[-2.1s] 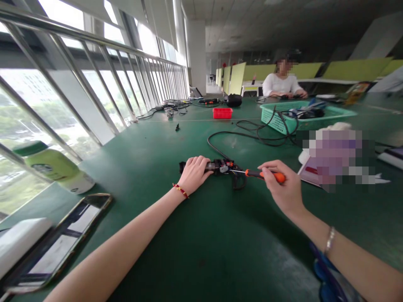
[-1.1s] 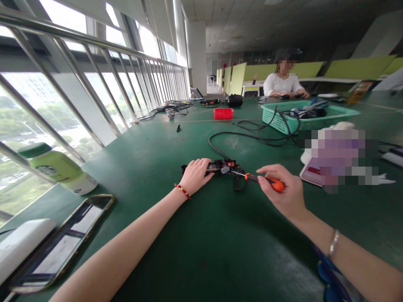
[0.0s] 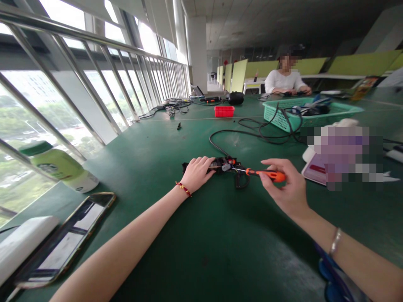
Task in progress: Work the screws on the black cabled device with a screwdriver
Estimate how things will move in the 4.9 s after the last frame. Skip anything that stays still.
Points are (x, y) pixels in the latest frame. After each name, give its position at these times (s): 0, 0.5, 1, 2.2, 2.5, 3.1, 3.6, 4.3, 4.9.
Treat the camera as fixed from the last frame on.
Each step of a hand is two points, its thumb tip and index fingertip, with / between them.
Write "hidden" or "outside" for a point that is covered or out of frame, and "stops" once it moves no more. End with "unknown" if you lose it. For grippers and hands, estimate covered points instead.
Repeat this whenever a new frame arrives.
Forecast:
orange and black screwdriver: (260, 174) (253, 182) (244, 187) (255, 170) (255, 173) (256, 173) (254, 173) (246, 180) (246, 181)
black cabled device: (212, 165) (210, 166) (156, 162) (188, 162) (221, 167) (222, 165) (222, 166) (213, 167) (213, 166)
left hand: (215, 171)/(215, 160) (212, 172)/(210, 162) (164, 165)/(159, 159) (190, 166)/(191, 159) (224, 173)/(223, 163) (159, 167)/(168, 166) (208, 188)/(213, 188) (218, 166)/(222, 166) (220, 169)/(224, 165)
right hand: (261, 174)/(262, 166) (248, 189)/(241, 184) (242, 196)/(233, 188) (249, 176)/(247, 167) (248, 177)/(247, 167) (249, 177)/(247, 169) (248, 178)/(245, 171) (240, 191)/(235, 180) (240, 191)/(236, 180)

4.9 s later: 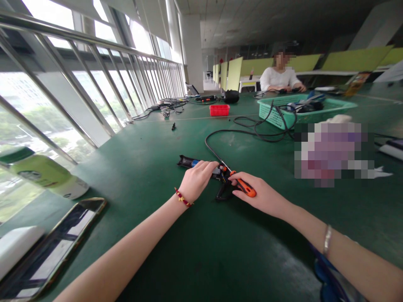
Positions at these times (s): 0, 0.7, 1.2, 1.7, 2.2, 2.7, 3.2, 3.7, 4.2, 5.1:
orange and black screwdriver: (240, 182) (240, 182) (240, 183) (240, 183) (240, 182) (252, 172) (248, 170) (250, 178) (251, 177) (248, 179)
left hand: (213, 170)/(218, 166) (218, 183)/(218, 183) (218, 180)/(218, 180) (220, 174)/(221, 173) (221, 177)/(224, 175) (219, 176)/(224, 173) (207, 174)/(203, 155) (211, 177)/(201, 167) stops
right hand: (234, 193)/(229, 181) (235, 195)/(230, 182) (236, 195)/(229, 182) (235, 195)/(229, 182) (236, 194)/(229, 183) (247, 172)/(244, 166) (249, 178)/(245, 173) (250, 179)/(250, 181) (251, 176)/(251, 178) (253, 178)/(251, 170)

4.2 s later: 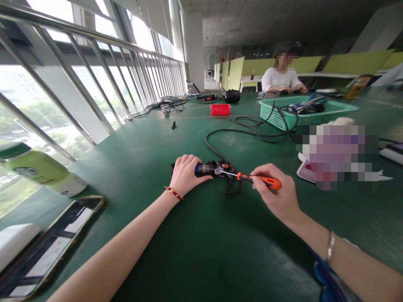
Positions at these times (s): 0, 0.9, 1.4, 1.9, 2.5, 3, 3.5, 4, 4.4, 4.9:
right hand: (253, 177)/(252, 180) (254, 180)/(253, 171) (249, 184)/(243, 174) (252, 182)/(253, 176) (253, 184)/(255, 172) stops

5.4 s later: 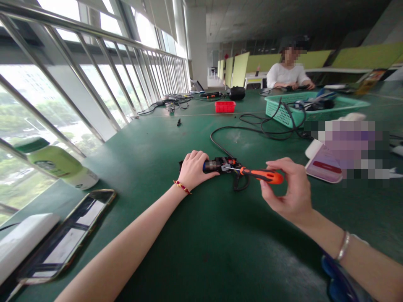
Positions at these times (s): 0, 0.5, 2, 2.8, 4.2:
right hand: (261, 181)/(266, 165) (260, 182)/(263, 170) (260, 181)/(266, 163) (258, 182)/(264, 166) (256, 180)/(257, 171)

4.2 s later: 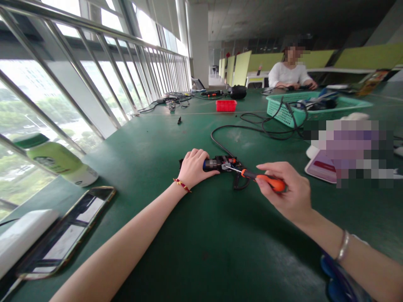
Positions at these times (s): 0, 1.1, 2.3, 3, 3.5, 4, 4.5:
orange and black screwdriver: (256, 177) (256, 178) (257, 179) (255, 173) (256, 177) (257, 172) (256, 169)
right hand: (257, 180)/(258, 170) (257, 181)/(258, 170) (258, 180)/(258, 168) (259, 180)/(262, 165) (258, 180)/(260, 169) (259, 177)/(263, 162) (261, 178)/(270, 159)

